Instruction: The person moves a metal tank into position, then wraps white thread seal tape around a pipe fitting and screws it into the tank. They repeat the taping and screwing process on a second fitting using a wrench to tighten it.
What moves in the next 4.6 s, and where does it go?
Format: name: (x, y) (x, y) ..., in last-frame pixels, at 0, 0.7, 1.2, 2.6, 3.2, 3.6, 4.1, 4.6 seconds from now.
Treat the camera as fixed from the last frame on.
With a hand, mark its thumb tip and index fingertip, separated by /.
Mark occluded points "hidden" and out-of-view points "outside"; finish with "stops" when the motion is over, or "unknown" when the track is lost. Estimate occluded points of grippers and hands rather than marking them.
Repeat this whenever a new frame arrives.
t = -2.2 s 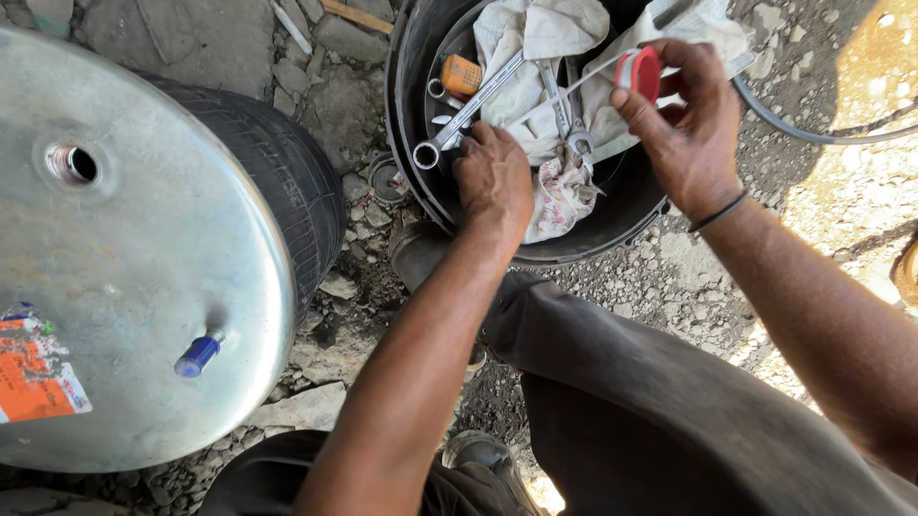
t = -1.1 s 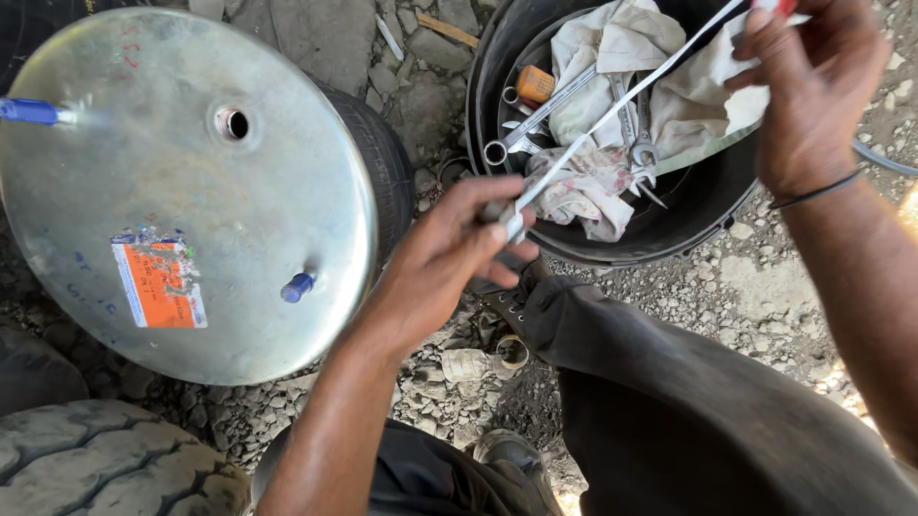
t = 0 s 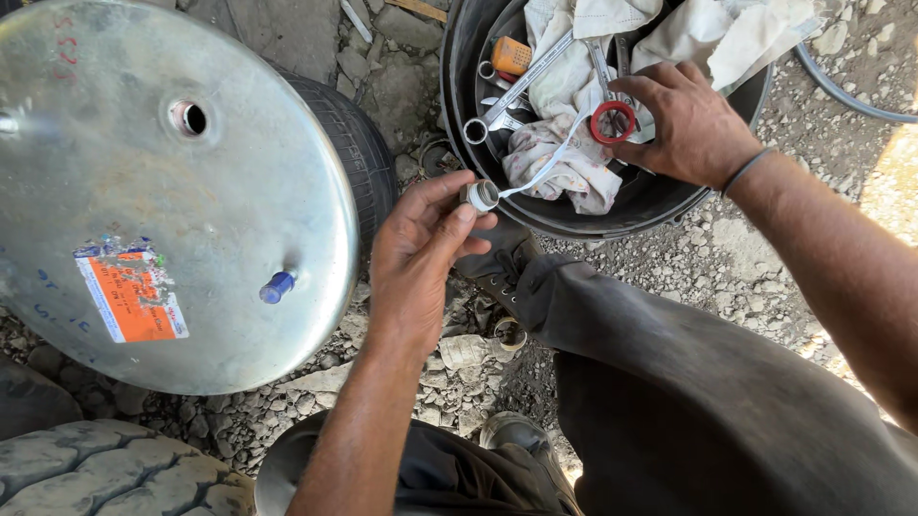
threaded metal pipe fitting: (480, 196) (468, 193) (475, 213) (459, 215) (461, 217) (457, 218) stops
left hand: (471, 212)/(470, 180) (449, 206)/(455, 180) (468, 216)/(481, 200) (440, 195)/(475, 213) (440, 198)/(484, 217) (438, 199)/(479, 217) (427, 197)/(473, 209) (426, 198)/(470, 218)
right hand: (610, 149)/(615, 73) (514, 228)/(509, 215) (513, 232)/(507, 215) (525, 238)/(522, 220) (527, 233)/(524, 216) (530, 234)/(525, 217) (529, 231)/(526, 214) (530, 226)/(526, 209)

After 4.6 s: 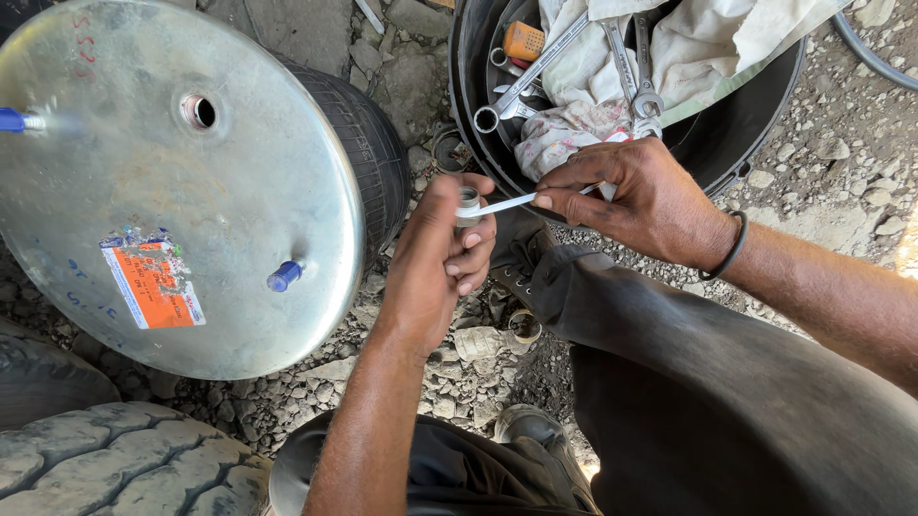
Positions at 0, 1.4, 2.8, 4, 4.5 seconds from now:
threaded metal pipe fitting: (466, 205) (460, 206) (457, 202) (457, 211) (449, 213)

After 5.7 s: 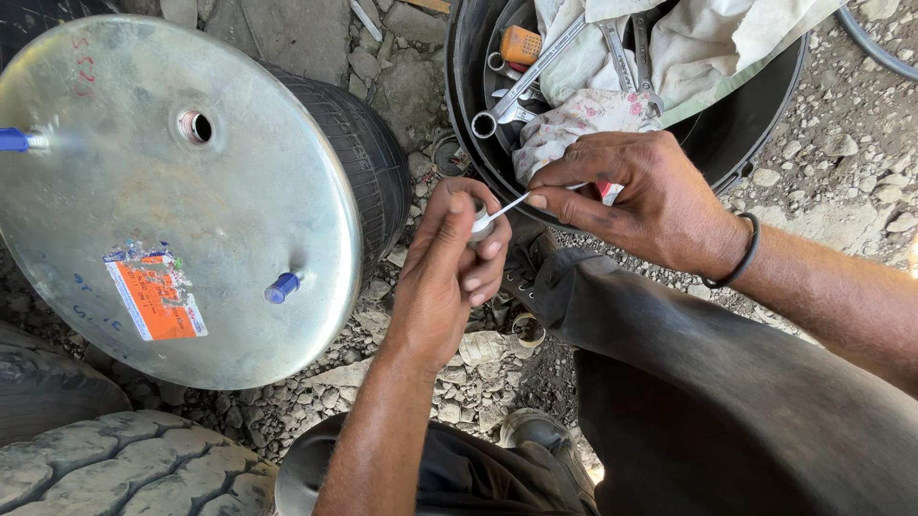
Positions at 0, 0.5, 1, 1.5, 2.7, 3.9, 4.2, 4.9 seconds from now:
threaded metal pipe fitting: (478, 219) (474, 212) (477, 223) (510, 243) (507, 227) (508, 226) (505, 232) (509, 234)
left hand: (451, 194)/(495, 209) (452, 193)/(497, 209) (456, 198)/(498, 212) (499, 228)/(513, 234) (484, 207)/(533, 215) (486, 207)/(530, 217) (484, 208)/(524, 220) (484, 209)/(522, 220)
right hand: (542, 211)/(538, 188) (549, 210)/(542, 189) (552, 216)/(547, 197) (589, 236)/(584, 221) (553, 236)/(549, 222) (558, 228)/(554, 213) (555, 229)/(552, 211) (549, 233)/(543, 212)

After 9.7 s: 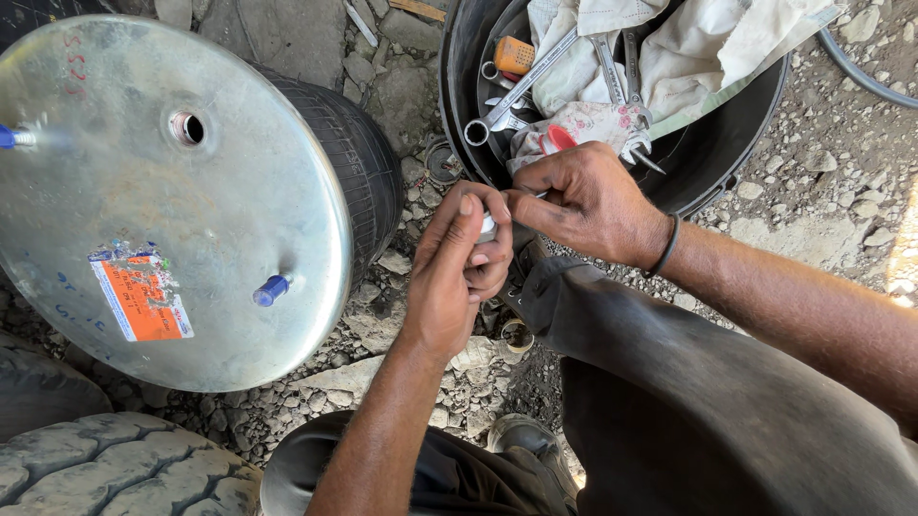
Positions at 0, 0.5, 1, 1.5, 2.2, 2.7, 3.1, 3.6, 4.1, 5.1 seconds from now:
threaded metal pipe fitting: (485, 226) (477, 231) (469, 235) (459, 229) (448, 262) (404, 248) (211, 183) (208, 188) (205, 189) (235, 179)
left hand: (465, 199)/(502, 219) (535, 259)/(556, 285) (454, 206)/(487, 231) (435, 201)/(483, 208) (381, 202)/(485, 237) (370, 252)/(376, 251) (106, 229)/(133, 230) (178, 219)/(183, 240) (188, 217)/(189, 236) (195, 215)/(195, 234)
right hand: (517, 203)/(540, 216) (548, 137)/(542, 154) (658, 20)/(680, 15) (716, 33)/(718, 5) (467, 265)/(438, 242) (419, 277)/(385, 229) (239, 221)/(191, 180) (237, 208)/(194, 184) (247, 224)/(174, 180) (242, 210)/(196, 162)

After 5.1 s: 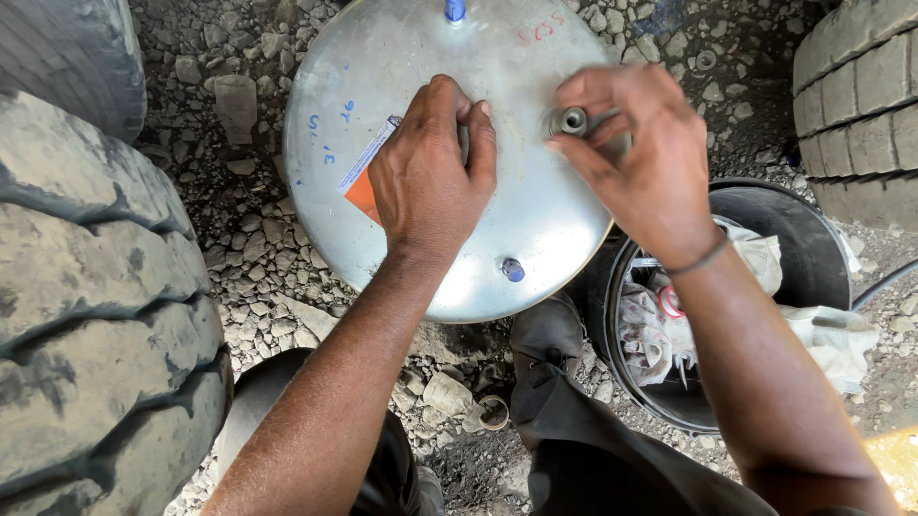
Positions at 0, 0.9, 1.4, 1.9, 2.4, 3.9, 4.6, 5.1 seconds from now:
threaded metal pipe fitting: (571, 122) (577, 118) (573, 117) (585, 105) (594, 96) (589, 115) stops
large silver open-ended wrench: hidden (499, 4) (499, 4) outside outside (547, 8) (545, 12) outside
left hand: (478, 107)/(460, 120) (477, 100)/(450, 90) (520, 111)/(480, 80) (482, 117)/(467, 86) (472, 118)/(471, 85) (487, 114)/(470, 86) (488, 110)/(470, 79) (489, 109)/(470, 78)
right hand: (531, 141)/(568, 87) (546, 144)/(580, 96) (557, 138)/(584, 93) (545, 120)/(587, 66) (551, 122)/(597, 47) (559, 148)/(583, 77) (546, 135)/(582, 82) (552, 125)/(589, 73)

